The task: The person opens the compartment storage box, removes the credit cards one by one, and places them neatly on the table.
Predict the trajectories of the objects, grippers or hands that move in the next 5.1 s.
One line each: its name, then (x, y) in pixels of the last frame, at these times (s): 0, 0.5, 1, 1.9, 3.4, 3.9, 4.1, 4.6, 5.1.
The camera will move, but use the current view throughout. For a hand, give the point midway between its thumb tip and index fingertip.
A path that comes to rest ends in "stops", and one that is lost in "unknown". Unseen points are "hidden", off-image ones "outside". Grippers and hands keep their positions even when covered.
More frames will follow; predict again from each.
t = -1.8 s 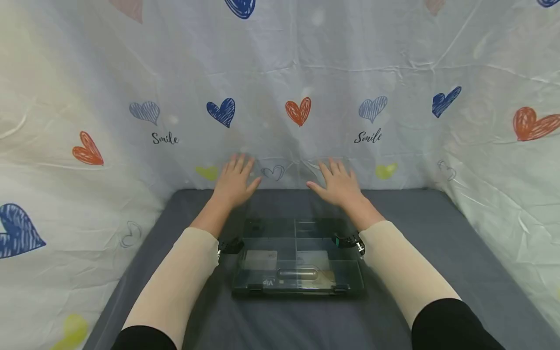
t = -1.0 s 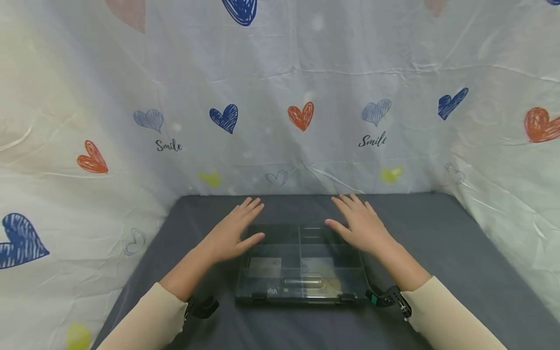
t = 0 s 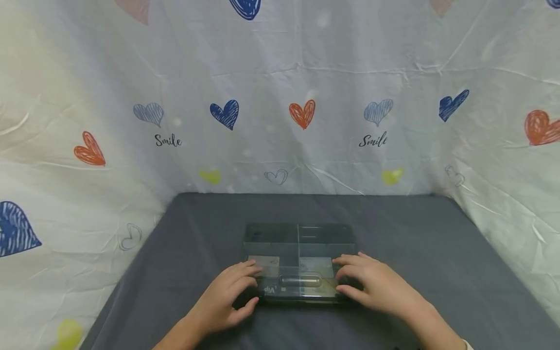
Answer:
left hand: (257, 295) (257, 302) (257, 300) (258, 300) (260, 300) (259, 306) (262, 297) (260, 290) (259, 288)
right hand: (335, 289) (338, 304) (341, 307) (346, 317) (336, 295) (335, 294) (337, 294) (350, 283) (351, 284)

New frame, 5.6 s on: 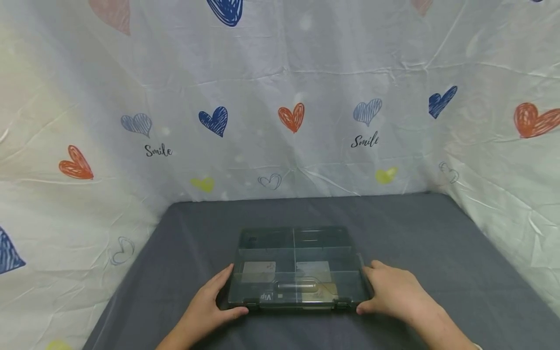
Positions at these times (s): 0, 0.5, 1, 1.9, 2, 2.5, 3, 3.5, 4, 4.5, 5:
translucent green compartment storage box: (297, 267) (296, 268) (296, 269) (297, 269) (297, 269) (294, 259) (294, 248) (294, 244) stops
left hand: (238, 284) (239, 296) (234, 300) (223, 258) (222, 251) (222, 228) (233, 217) (237, 224) (239, 227) (242, 229) (245, 235)
right hand: (359, 294) (366, 308) (369, 311) (365, 260) (365, 257) (362, 225) (353, 211) (346, 212) (344, 211) (342, 213) (339, 215)

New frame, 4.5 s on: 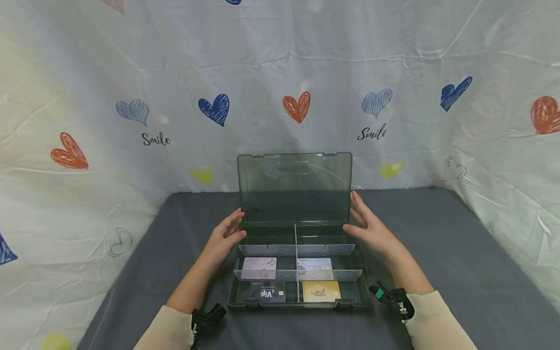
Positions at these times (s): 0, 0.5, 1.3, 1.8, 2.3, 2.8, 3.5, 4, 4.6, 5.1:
translucent green compartment storage box: (297, 235) (297, 235) (297, 241) (297, 248) stops
left hand: (243, 223) (247, 229) (253, 232) (253, 235) (254, 234) (247, 230) (241, 267) stops
right hand: (347, 209) (343, 211) (344, 211) (341, 215) (339, 217) (342, 217) (334, 258) (328, 266) (335, 269) (332, 270)

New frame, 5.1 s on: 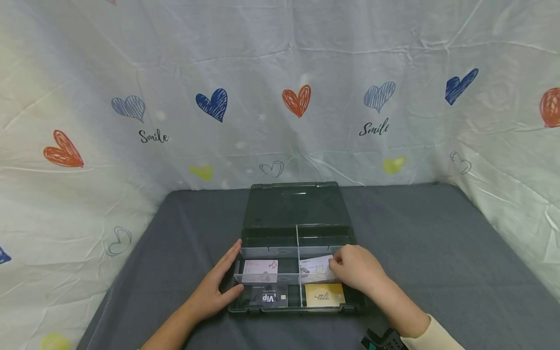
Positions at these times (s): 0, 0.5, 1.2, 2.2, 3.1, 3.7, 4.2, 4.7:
white VIP card: (317, 268) (313, 262) (316, 257) (339, 242) (379, 241) (394, 250) (392, 256) (390, 257)
right hand: (334, 269) (320, 257) (325, 248) (354, 236) (392, 237) (405, 245) (403, 252) (400, 250)

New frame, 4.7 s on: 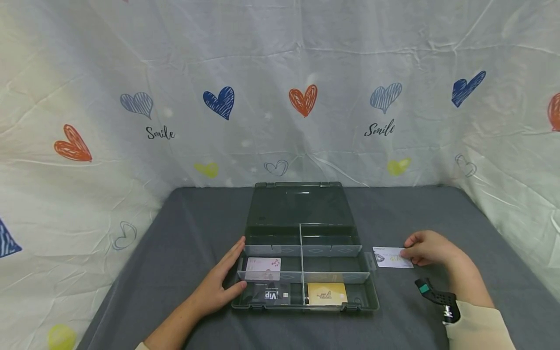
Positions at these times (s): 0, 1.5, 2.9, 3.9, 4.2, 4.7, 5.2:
right hand: (403, 251) (404, 241) (342, 291) (345, 298) (344, 297) (341, 293) (332, 290)

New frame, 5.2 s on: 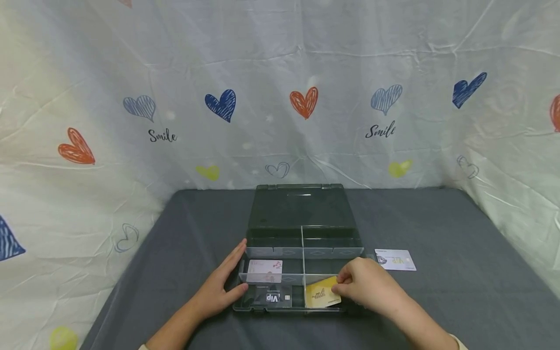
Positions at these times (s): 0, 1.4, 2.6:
yellow card: (323, 293) (319, 290) (339, 275)
right hand: (334, 292) (323, 285) (349, 259)

